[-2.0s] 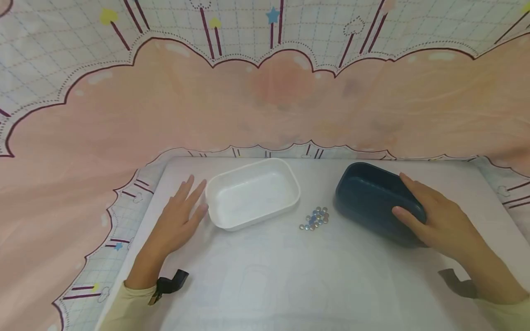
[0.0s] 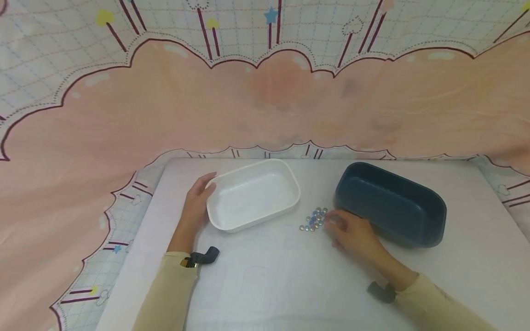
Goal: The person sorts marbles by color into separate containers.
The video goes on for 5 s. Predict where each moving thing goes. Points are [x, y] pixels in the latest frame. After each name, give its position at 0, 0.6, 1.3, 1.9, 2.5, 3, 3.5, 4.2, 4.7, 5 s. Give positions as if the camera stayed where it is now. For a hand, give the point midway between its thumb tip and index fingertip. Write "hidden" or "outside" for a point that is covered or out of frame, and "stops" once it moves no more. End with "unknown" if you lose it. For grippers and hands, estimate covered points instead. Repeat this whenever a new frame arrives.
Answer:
clear glass marble: [326, 221] [327, 221] [327, 222] [326, 223] [325, 226] [322, 223] [316, 216] [303, 201] [294, 188] [287, 182]
right hand: [320, 220] [321, 221] [320, 223] [320, 227] [319, 229] [318, 224] [312, 216] [297, 201] [289, 189] [283, 183]

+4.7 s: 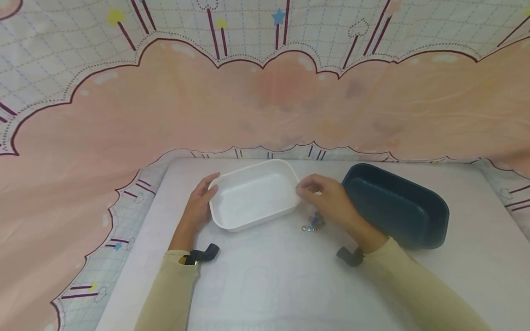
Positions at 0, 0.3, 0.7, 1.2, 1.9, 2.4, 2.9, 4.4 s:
clear glass marble: [297, 188] [291, 182] [282, 177] [271, 175] [264, 174] [263, 174] hidden [232, 224]
right hand: [292, 189] [286, 183] [277, 179] [265, 178] [258, 177] [257, 177] [257, 178] [267, 177]

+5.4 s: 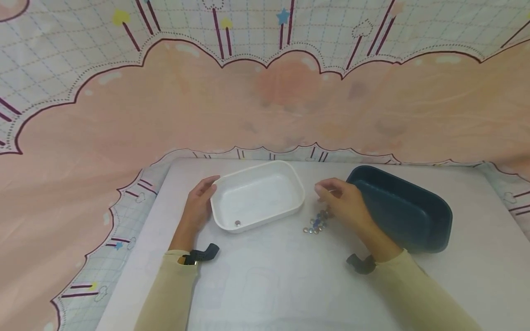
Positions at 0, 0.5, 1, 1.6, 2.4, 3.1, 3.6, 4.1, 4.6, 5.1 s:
right hand: [309, 187] [316, 201] [315, 214] [316, 223] [315, 227] [315, 229] [315, 229] [315, 229] [314, 226] [312, 224]

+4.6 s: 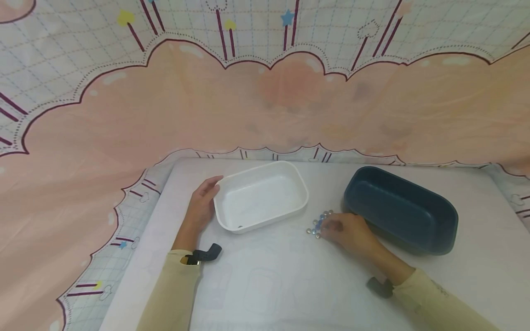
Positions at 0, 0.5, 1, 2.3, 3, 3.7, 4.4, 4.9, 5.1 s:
amber glass marble: [321, 229] [320, 226] [319, 224] [310, 208] [303, 193] [294, 178] [276, 172] [272, 171] [270, 171]
right hand: [316, 229] [314, 227] [314, 225] [304, 210] [295, 196] [287, 182] [272, 175] [267, 173] [265, 173]

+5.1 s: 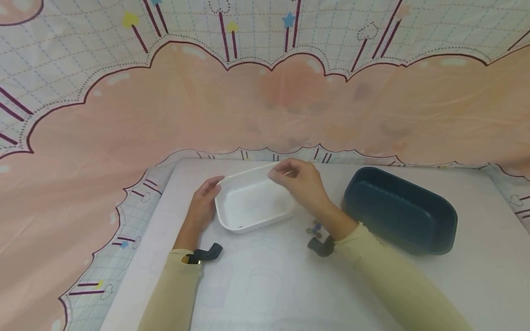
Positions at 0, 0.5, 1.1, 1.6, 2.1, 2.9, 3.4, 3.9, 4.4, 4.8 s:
amber glass marble: [271, 171] [270, 170] [269, 170] [233, 224] stops
right hand: [266, 173] [264, 173] [264, 173] [267, 175] [278, 181] [295, 195] [301, 204] [305, 212] [307, 216] [307, 220]

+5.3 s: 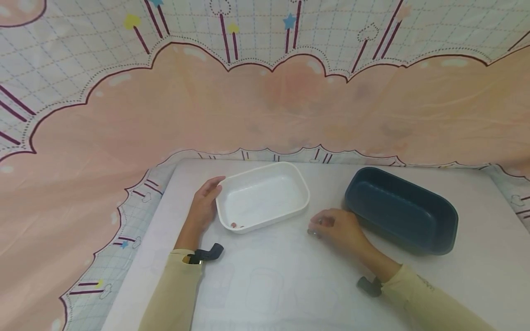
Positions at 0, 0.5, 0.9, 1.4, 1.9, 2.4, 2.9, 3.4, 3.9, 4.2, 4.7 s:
pale glass marble: [310, 231] [310, 231] [309, 231] [310, 231] [310, 231] [311, 230] [311, 226] [312, 220] [311, 213] [308, 207] [302, 196]
right hand: [306, 225] [304, 228] [303, 229] [303, 230] [304, 231] [305, 230] [306, 227] [307, 221] [304, 214] [302, 208] [297, 198]

